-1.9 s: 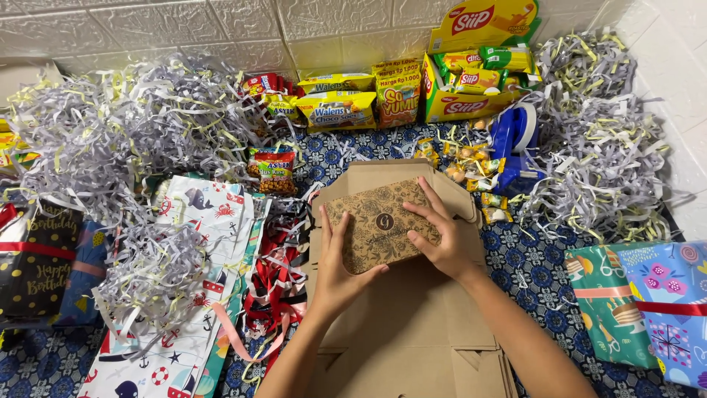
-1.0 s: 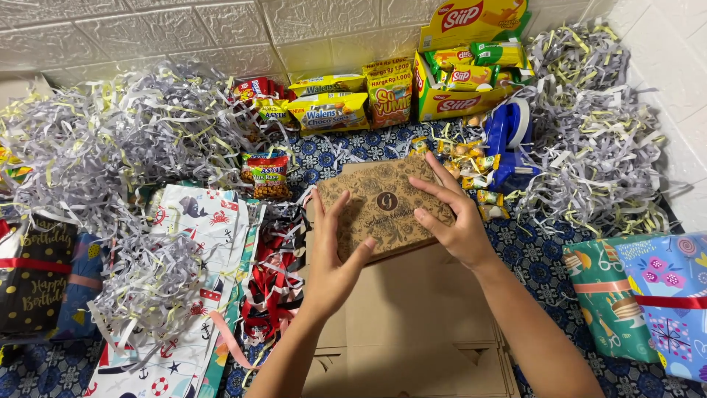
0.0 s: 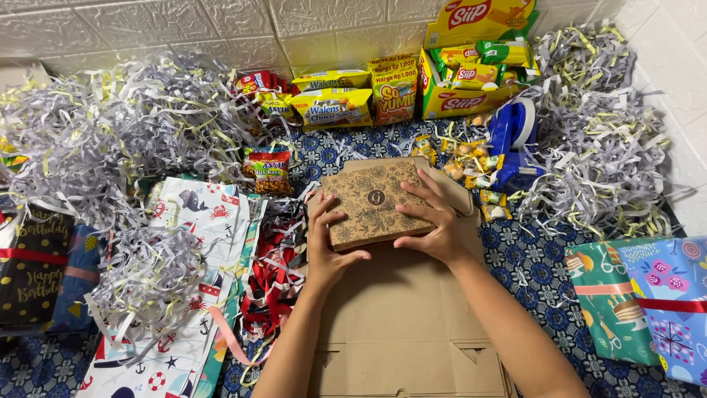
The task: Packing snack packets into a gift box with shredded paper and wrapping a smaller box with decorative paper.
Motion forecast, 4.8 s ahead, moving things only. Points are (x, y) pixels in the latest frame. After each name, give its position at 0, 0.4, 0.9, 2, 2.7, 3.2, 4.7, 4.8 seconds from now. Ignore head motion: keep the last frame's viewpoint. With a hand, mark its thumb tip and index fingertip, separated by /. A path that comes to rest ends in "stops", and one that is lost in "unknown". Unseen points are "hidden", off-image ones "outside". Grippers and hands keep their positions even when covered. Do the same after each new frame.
left hand: (374, 256)/(343, 214) (371, 244)/(346, 217) (375, 258)/(347, 216) (374, 250)/(359, 235) (366, 239)/(368, 232) (372, 242)/(365, 237) (368, 240)/(356, 218) (367, 240)/(357, 221)
right hand: (390, 242)/(394, 210) (393, 236)/(397, 211) (398, 234)/(397, 210) (408, 247)/(401, 216) (391, 239)/(392, 222) (400, 233)/(395, 223) (419, 213)/(401, 213) (423, 213)/(401, 213)

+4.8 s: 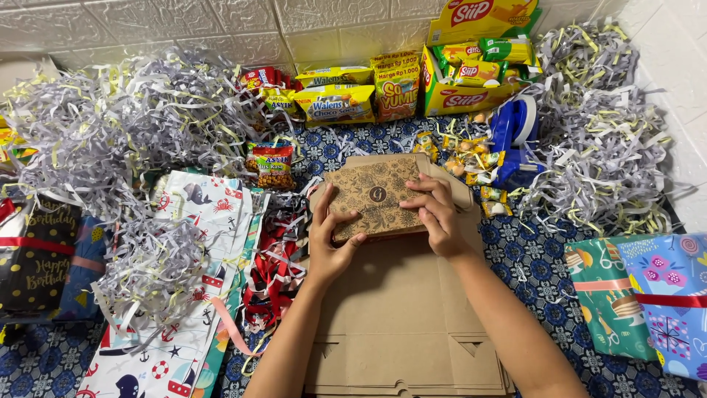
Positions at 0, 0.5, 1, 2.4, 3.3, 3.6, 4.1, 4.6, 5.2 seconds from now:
small brown floral-patterned box: (377, 198) (377, 198) (376, 198) (376, 196) (372, 193) (376, 194) (374, 194) (371, 185) (369, 184)
left hand: (368, 232)/(358, 213) (362, 231)/(361, 219) (368, 232)/(364, 219) (379, 232)/(375, 227) (363, 229)/(338, 195) (357, 231)/(360, 213) (384, 252)/(355, 207) (383, 249)/(342, 206) (380, 243)/(359, 218)
right hand: (423, 207)/(401, 207) (408, 226)/(392, 206) (391, 232)/(391, 211) (388, 234)/(380, 222) (420, 233)/(425, 220) (424, 248)/(432, 222) (424, 244)/(456, 247) (408, 227)/(434, 238) (407, 220)/(440, 238)

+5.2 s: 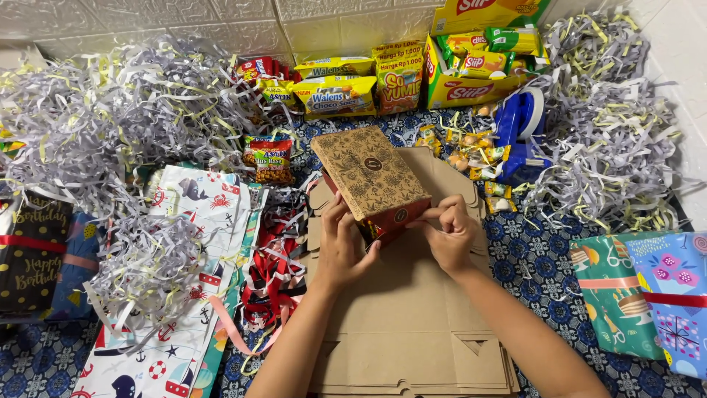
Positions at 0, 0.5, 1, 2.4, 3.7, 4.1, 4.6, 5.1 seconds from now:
small brown floral-patterned box: (371, 180) (376, 180) (377, 177) (381, 183) (384, 191) stops
left hand: (383, 241)/(361, 215) (383, 241)/(370, 221) (383, 241)/(375, 215) (382, 254)/(351, 207) (381, 240)/(350, 206) (374, 224)/(367, 208) (380, 242)/(366, 211) (379, 242)/(383, 216)
right hand: (411, 217)/(446, 236) (415, 210)/(446, 238) (410, 214)/(446, 232) (373, 256)/(393, 228) (421, 220)/(399, 205) (406, 216)/(400, 202) (426, 198)/(413, 196) (426, 208)/(411, 195)

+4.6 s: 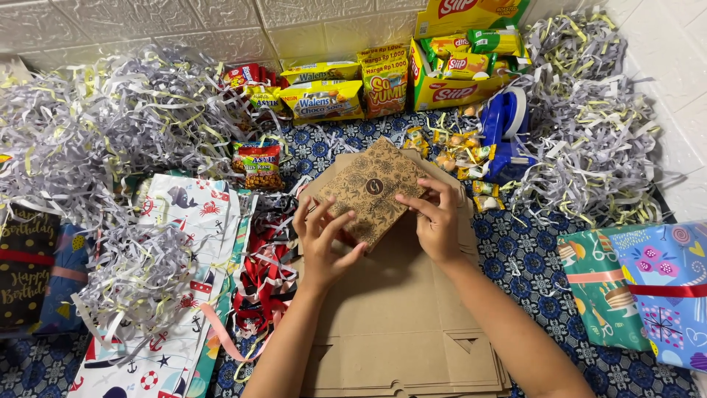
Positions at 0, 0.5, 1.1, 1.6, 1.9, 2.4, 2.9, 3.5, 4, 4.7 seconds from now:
left hand: (368, 244)/(353, 214) (367, 244)/(370, 218) (360, 243)/(363, 220) (372, 246)/(373, 232) (369, 233)/(366, 220) (345, 227)/(357, 210) (351, 230)/(358, 212) (368, 239)/(360, 212) (372, 239)/(359, 212) (371, 241)/(368, 223)
right hand: (413, 199)/(400, 197) (412, 209)/(397, 196) (419, 208)/(396, 193) (423, 202)/(400, 179) (429, 204)/(414, 196) (375, 259)/(391, 254) (365, 263)/(399, 265) (379, 236)/(394, 235) (386, 228)/(396, 242) (383, 234)/(406, 240)

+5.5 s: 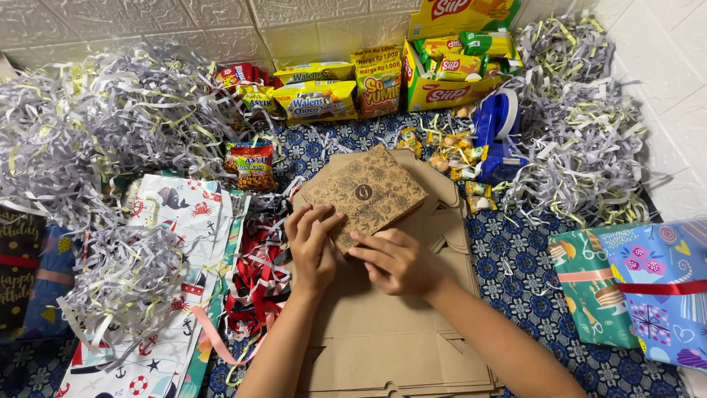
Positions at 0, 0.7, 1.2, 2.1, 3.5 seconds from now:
left hand: (320, 231)/(343, 215) (356, 229)/(365, 223) (114, 263)/(91, 241) (52, 301)/(51, 317) (112, 320)/(74, 340)
right hand: (365, 265)/(350, 254) (391, 219)/(376, 198) (393, 220)/(380, 197) (396, 226)/(383, 201) (393, 223)/(379, 196)

